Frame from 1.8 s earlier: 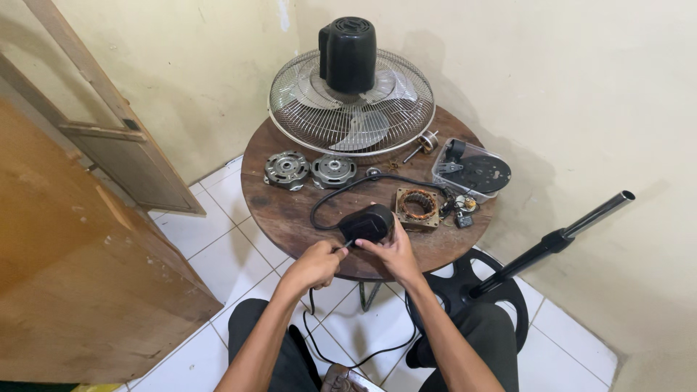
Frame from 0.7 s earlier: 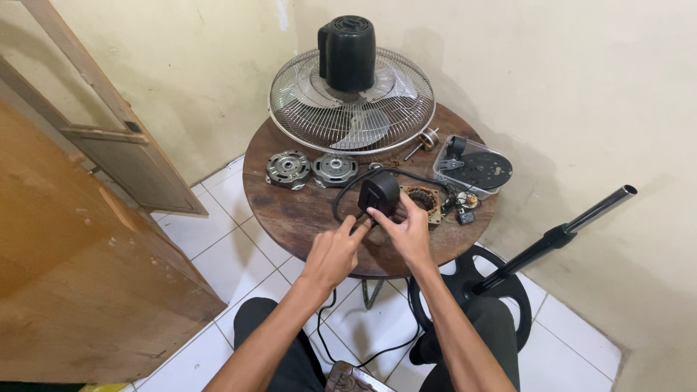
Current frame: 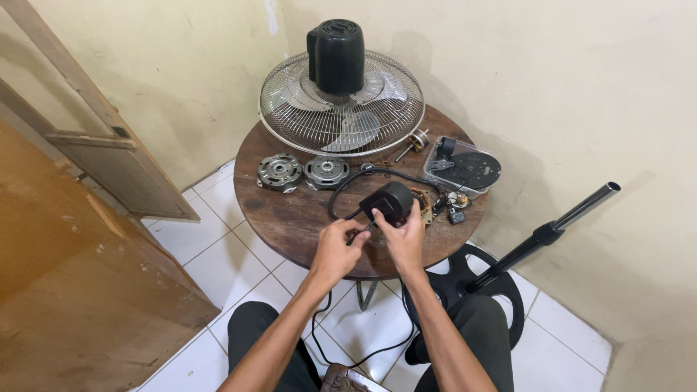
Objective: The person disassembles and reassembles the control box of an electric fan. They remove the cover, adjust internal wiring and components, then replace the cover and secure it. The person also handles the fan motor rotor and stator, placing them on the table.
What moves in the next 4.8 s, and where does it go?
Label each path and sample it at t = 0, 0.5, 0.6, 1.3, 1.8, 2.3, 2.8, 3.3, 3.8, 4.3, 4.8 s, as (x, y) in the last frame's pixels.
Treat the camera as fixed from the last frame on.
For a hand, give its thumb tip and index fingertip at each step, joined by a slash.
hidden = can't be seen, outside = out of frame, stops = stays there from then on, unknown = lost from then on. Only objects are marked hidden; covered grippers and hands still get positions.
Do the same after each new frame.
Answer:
black fan control box with cord: (387, 204) (392, 194) (383, 187) (374, 175) (388, 187) (393, 190) (395, 196) (402, 203) (407, 203) (411, 209) (410, 209)
black-handled screwdriver: (355, 232) (357, 224) (348, 227) (347, 205) (345, 228) (367, 217) (360, 220) (372, 230) (375, 234) (378, 238) (388, 241)
left hand: (369, 231)/(365, 225) (365, 221)/(368, 213) (356, 216)/(366, 209) (345, 226)/(355, 207) (352, 213)/(360, 208) (358, 239)/(371, 216) (372, 225)/(370, 214) (375, 233)/(380, 225) (384, 244)/(390, 230) (380, 231)/(383, 224) (391, 248)/(391, 234)
right hand: (375, 212)/(391, 200) (379, 201)/(396, 186) (370, 195)/(388, 180) (361, 183)/(377, 177) (374, 194)/(393, 178) (383, 198)/(397, 188) (382, 205)/(396, 190) (391, 210)/(398, 202) (398, 209)/(403, 203) (400, 217)/(412, 198) (400, 215)/(409, 203)

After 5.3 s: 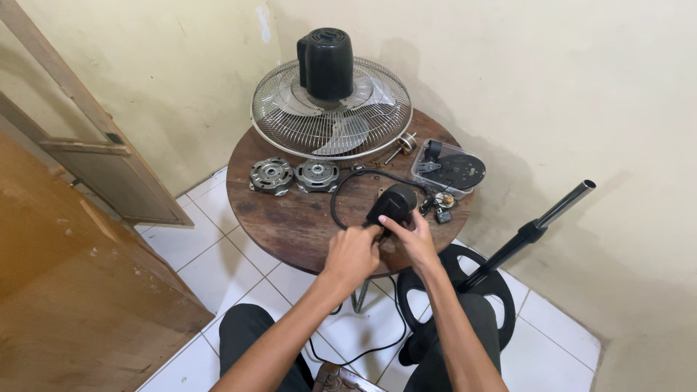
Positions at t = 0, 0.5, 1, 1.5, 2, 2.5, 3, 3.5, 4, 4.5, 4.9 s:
black fan control box with cord: (392, 207) (404, 216) (408, 218) (407, 214) (356, 203) (352, 211) (352, 208) (350, 207) (357, 211) stops
black-handled screwdriver: (375, 236) (368, 236) (370, 242) (377, 236) (332, 231) (337, 237) (336, 235) (334, 233) (333, 231) (335, 235) (335, 238)
left hand: (372, 245)/(377, 234) (372, 238)/(372, 232) (381, 245)/(384, 241) (381, 253)/(389, 243) (341, 234)/(337, 223) (340, 239)/(339, 227) (341, 254)/(341, 239) (336, 241)/(338, 233) (339, 237)/(340, 234) (338, 231)/(338, 219) (341, 239)/(339, 234)
right hand: (384, 220)/(389, 207) (392, 219)/(395, 197) (393, 226)/(400, 204) (394, 220)/(392, 209) (350, 222)/(355, 205) (349, 216)/(352, 208) (348, 215)/(351, 209) (342, 217)/(351, 218) (350, 214)/(360, 214) stops

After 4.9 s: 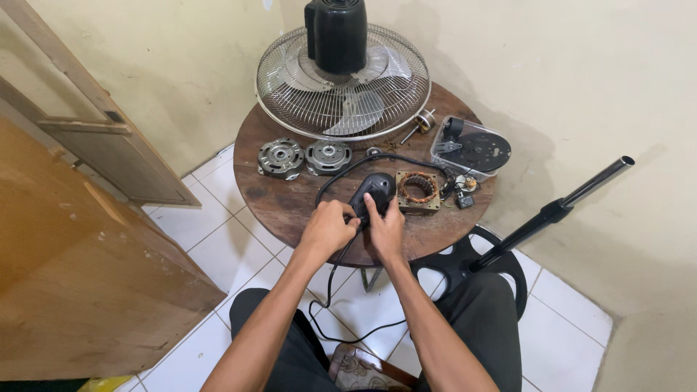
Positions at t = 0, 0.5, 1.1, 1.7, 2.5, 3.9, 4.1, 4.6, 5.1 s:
black-handled screwdriver: (348, 220) (350, 210) (352, 196) (360, 196) (357, 196) (352, 198) (352, 200) (346, 200) (340, 200)
left hand: (355, 222)/(353, 217) (354, 229)/(357, 223) (351, 220)/(361, 203) (349, 226)/(360, 216) (361, 200)/(352, 201) (357, 229)/(358, 221) (355, 229)/(359, 220) (358, 232)/(362, 226) (346, 226)/(344, 207)
right hand: (367, 196)/(377, 192) (367, 198)/(378, 200) (380, 194)/(375, 198) (381, 195)/(375, 195) (384, 196)/(375, 196) (379, 196)/(375, 201) stops

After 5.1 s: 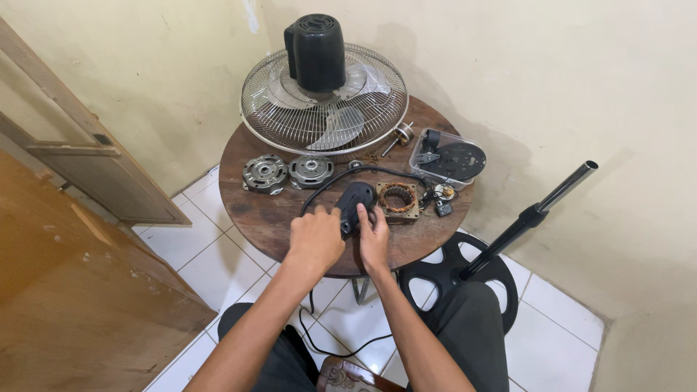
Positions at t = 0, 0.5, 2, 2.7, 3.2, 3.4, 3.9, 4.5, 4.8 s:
black fan control box with cord: (353, 206) (345, 206) (347, 197) (347, 201) (328, 182) (332, 186) (357, 205) stops
black-handled screwdriver: (325, 211) (319, 211) (328, 190) (327, 201) (302, 193) (307, 196) (329, 206) (310, 208) (311, 207)
left hand: (332, 236)/(329, 218) (347, 237)/(323, 206) (342, 215)/(325, 193) (342, 217)/(323, 206) (314, 192)/(308, 195) (319, 193)/(312, 197) (345, 210)/(330, 214) (325, 221)/(314, 216) (318, 221)/(313, 216)
right hand: (361, 207)/(358, 208) (359, 207)/(358, 212) (358, 221)/(361, 207) (354, 231)/(359, 204) (353, 233)/(355, 208) (356, 226)/(357, 221) (363, 231)/(363, 217) (349, 244)/(344, 217) (351, 239)/(361, 205)

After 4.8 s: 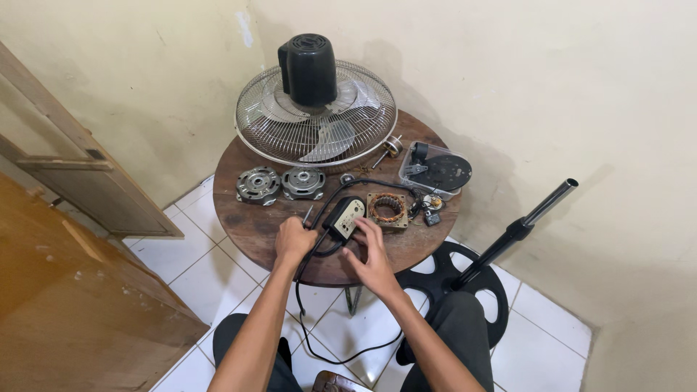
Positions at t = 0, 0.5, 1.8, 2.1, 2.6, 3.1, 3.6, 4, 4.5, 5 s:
black fan control box with cord: (345, 219) (386, 224) (401, 298) (411, 302) stops
black-handled screwdriver: (305, 219) (349, 193) (396, 282) (379, 238) (385, 231) (383, 226) (383, 209) (412, 186) (433, 166) (432, 167)
wire bundle with capacitor and small motor: (429, 206) (429, 206) (434, 210) (434, 215) (436, 221) (436, 221) (439, 217) (432, 214) (444, 209) (444, 209)
left hand: (312, 233)/(307, 228) (365, 205)/(374, 194) (393, 295)/(402, 287) (379, 249)/(382, 240) (385, 241)/(383, 228) (383, 237)/(381, 224) (380, 215)/(378, 202) (408, 195)/(407, 186) (426, 176)/(426, 167) (412, 164)/(405, 151)
right hand: (344, 251)/(354, 218) (413, 227)/(410, 217) (425, 241)/(438, 215) (427, 235)/(448, 212) (428, 240)/(461, 216) (443, 227)/(450, 231) (433, 230)/(438, 219) (433, 212)/(436, 202) (567, 242)/(592, 227) (558, 232)/(591, 212)

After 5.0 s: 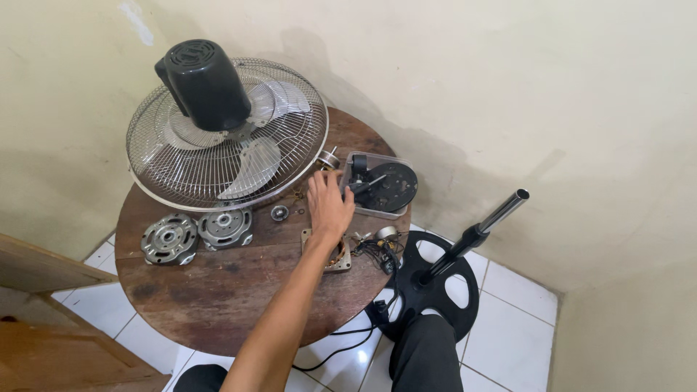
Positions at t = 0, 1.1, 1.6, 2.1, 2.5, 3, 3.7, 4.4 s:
metal motor rotor with shaft: (328, 161) (332, 163) (320, 176) (316, 198) (325, 215) (345, 223) (336, 231) (279, 271)
small round metal bearing: (280, 212) (280, 212) (280, 212) (280, 212) (280, 212) (280, 216) (281, 222) (264, 226)
left hand: (347, 189)/(338, 173) (330, 194)/(321, 181) (315, 189)/(316, 190) (299, 209)/(305, 212) (311, 193)/(304, 212) (287, 198)/(291, 190) (287, 231)/(278, 207) (247, 234)/(260, 219)
right hand: (489, 391)/(531, 365) (474, 358)/(523, 329) (393, 278)/(403, 240) (332, 240)/(334, 195) (311, 235)/(327, 195) (331, 236)/(348, 206) (343, 233)/(337, 215) (271, 293)/(281, 255)

